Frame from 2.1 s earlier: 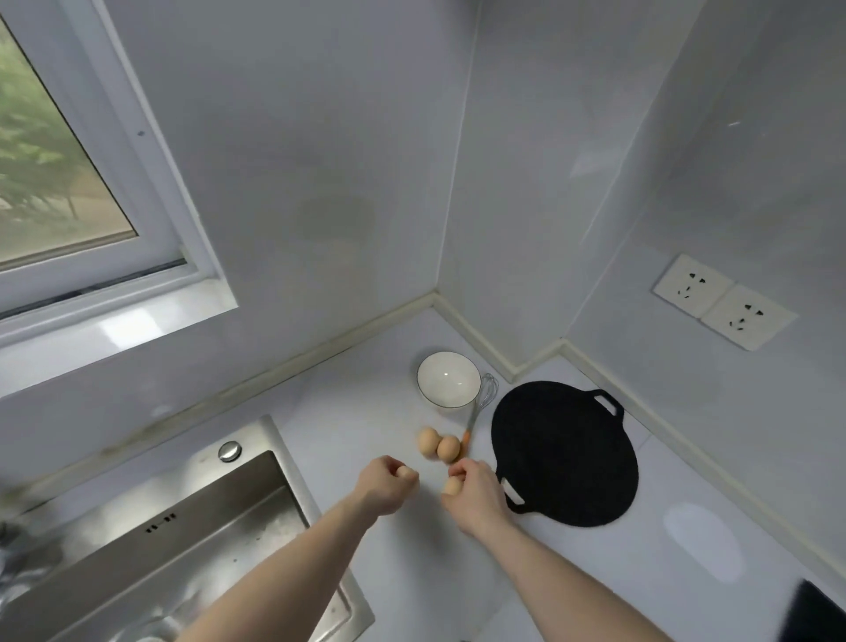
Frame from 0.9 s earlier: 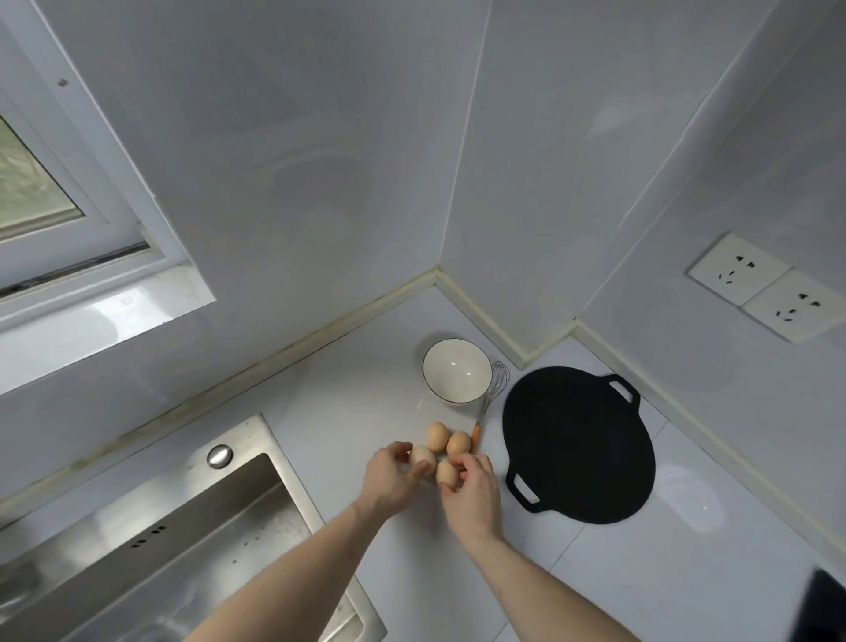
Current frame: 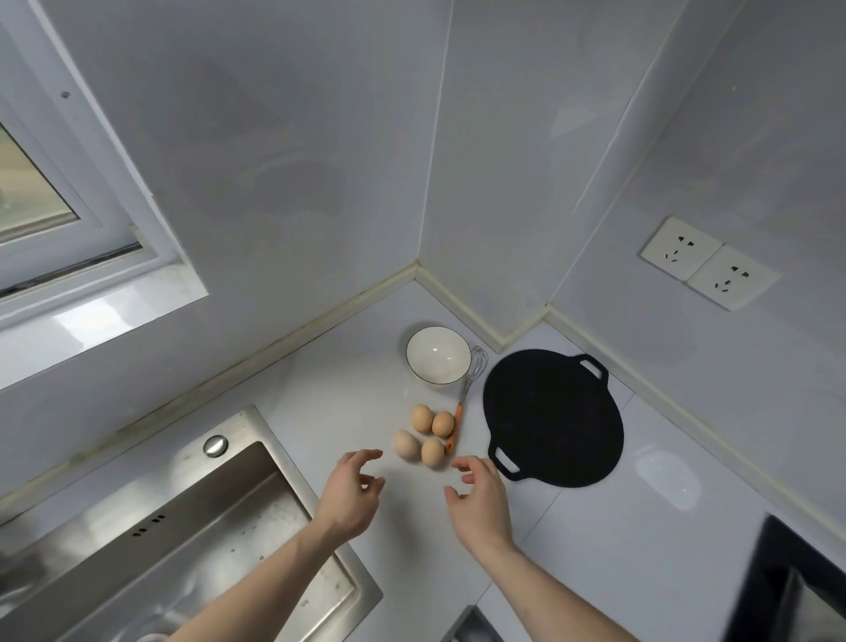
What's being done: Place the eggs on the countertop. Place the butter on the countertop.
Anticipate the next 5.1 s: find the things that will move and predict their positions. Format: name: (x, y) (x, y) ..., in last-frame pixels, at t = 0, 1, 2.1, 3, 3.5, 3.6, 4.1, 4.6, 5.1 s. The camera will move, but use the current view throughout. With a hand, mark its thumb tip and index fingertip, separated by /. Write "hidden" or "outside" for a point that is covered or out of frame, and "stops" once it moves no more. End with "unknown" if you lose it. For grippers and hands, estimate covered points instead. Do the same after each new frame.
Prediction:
left hand: (377, 475)/(380, 452) (403, 498)/(391, 459) (405, 466)/(400, 415) (393, 484)/(373, 435) (387, 483)/(382, 433) (388, 484)/(382, 434) (382, 508)/(372, 449) outside outside
right hand: (449, 488)/(450, 466) (516, 599)/(517, 554) (515, 540)/(518, 505) (563, 603)/(567, 556) (565, 594)/(569, 548) (564, 593)/(568, 548) (607, 633)/(618, 582) outside unknown

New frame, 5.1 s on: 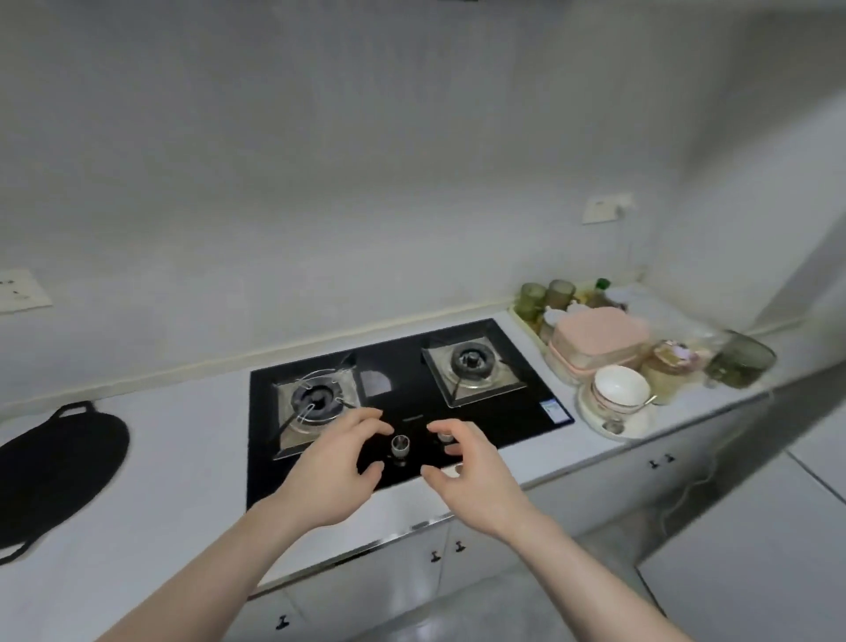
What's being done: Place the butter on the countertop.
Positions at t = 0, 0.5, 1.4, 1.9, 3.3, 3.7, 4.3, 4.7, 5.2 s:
white refrigerator door: (813, 457) (813, 457) outside outside outside outside stops
left hand: (381, 460)/(392, 426) (641, 382)/(658, 362) outside outside outside outside outside outside outside
right hand: (423, 465)/(426, 423) (685, 409)/(698, 382) outside outside outside outside outside outside outside

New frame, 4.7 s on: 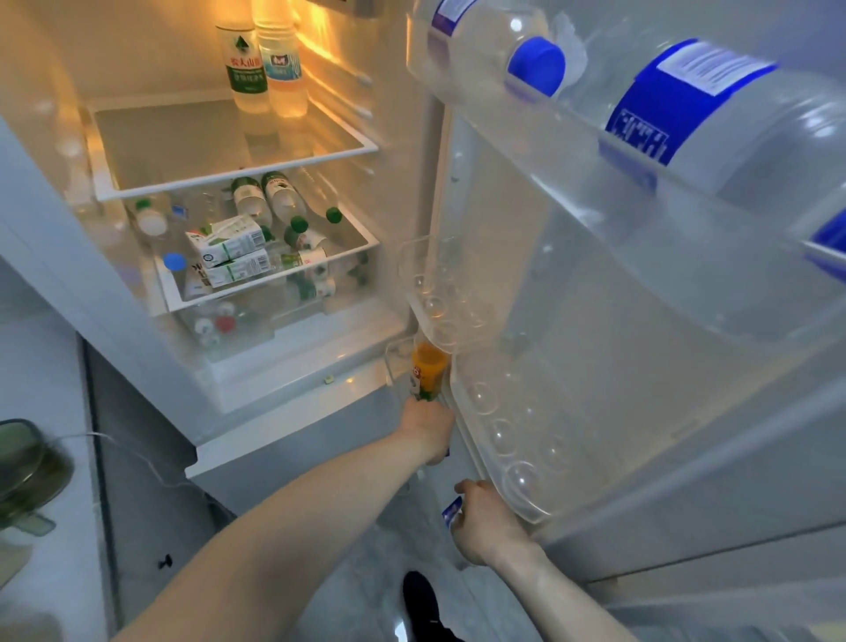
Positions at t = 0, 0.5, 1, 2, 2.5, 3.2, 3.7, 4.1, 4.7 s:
white refrigerator door: (648, 304) (648, 304) (648, 304) (269, 287) (134, 206) (200, 130) (237, 141) stops
blue and gold butter packet: (446, 451) (419, 454) (358, 515) outside outside outside (52, 330) (72, 314) outside
blue and gold butter packet: (453, 511) (450, 510) (436, 603) outside (130, 602) (201, 410) (239, 363) (239, 375) outside
left hand: (433, 437)/(432, 432) (416, 448)/(410, 439) (355, 513)/(348, 505) outside outside outside (41, 319)/(63, 340) (63, 302)/(78, 315) outside
right hand: (463, 515)/(459, 498) (449, 510)/(452, 507) (438, 593)/(445, 595) outside (122, 602)/(125, 589) (206, 404)/(199, 402) (233, 360)/(223, 354) (239, 374)/(231, 368) outside

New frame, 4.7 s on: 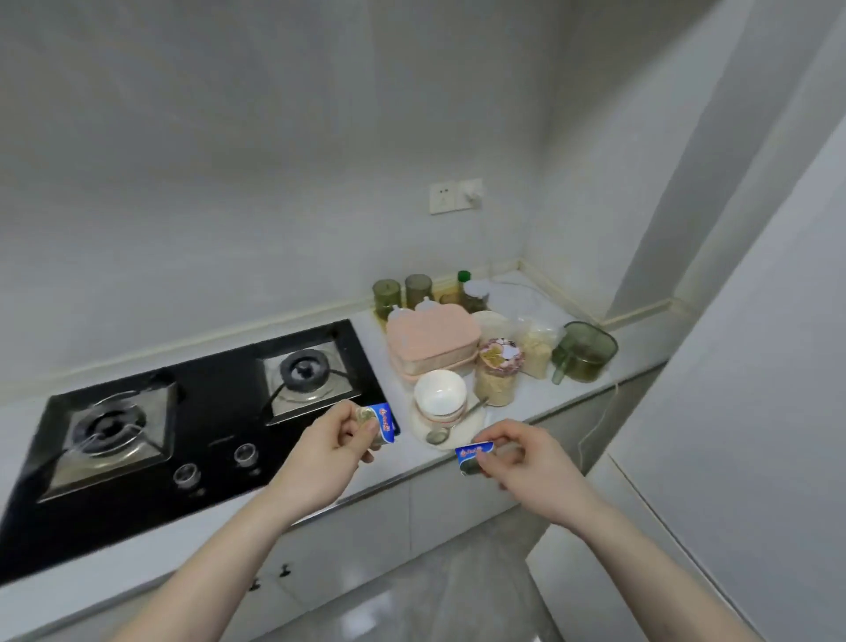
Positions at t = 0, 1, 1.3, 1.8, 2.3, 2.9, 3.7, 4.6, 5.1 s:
blue and gold butter packet: (378, 424) outside outside outside outside outside outside stops
blue and gold butter packet: (475, 457) outside outside outside outside outside outside stops
left hand: (375, 424)/(371, 438) outside outside outside outside outside outside outside outside
right hand: (480, 457)/(475, 450) outside outside outside outside outside outside outside outside

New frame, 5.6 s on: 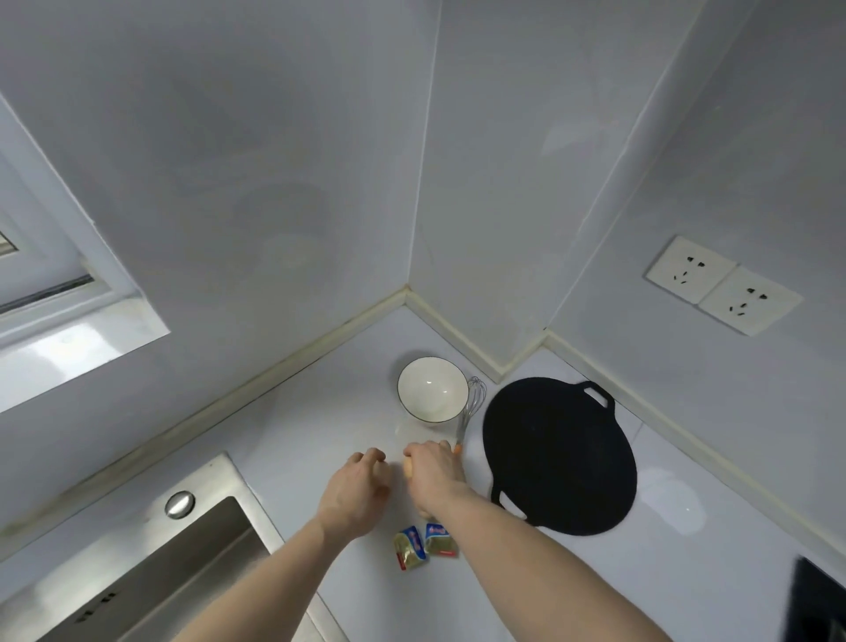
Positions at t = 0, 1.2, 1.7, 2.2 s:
pale brown egg: (381, 473) (664, 470) (666, 457) (670, 454)
brown egg: (408, 467) (722, 514) (699, 481) (696, 467)
left hand: (382, 477)/(381, 457) (673, 483)/(673, 456) (669, 467)/(673, 444) (670, 459)/(675, 439)
right hand: (418, 474)/(411, 453) (713, 518)/(724, 503) (698, 480)/(702, 473) (697, 465)/(700, 456)

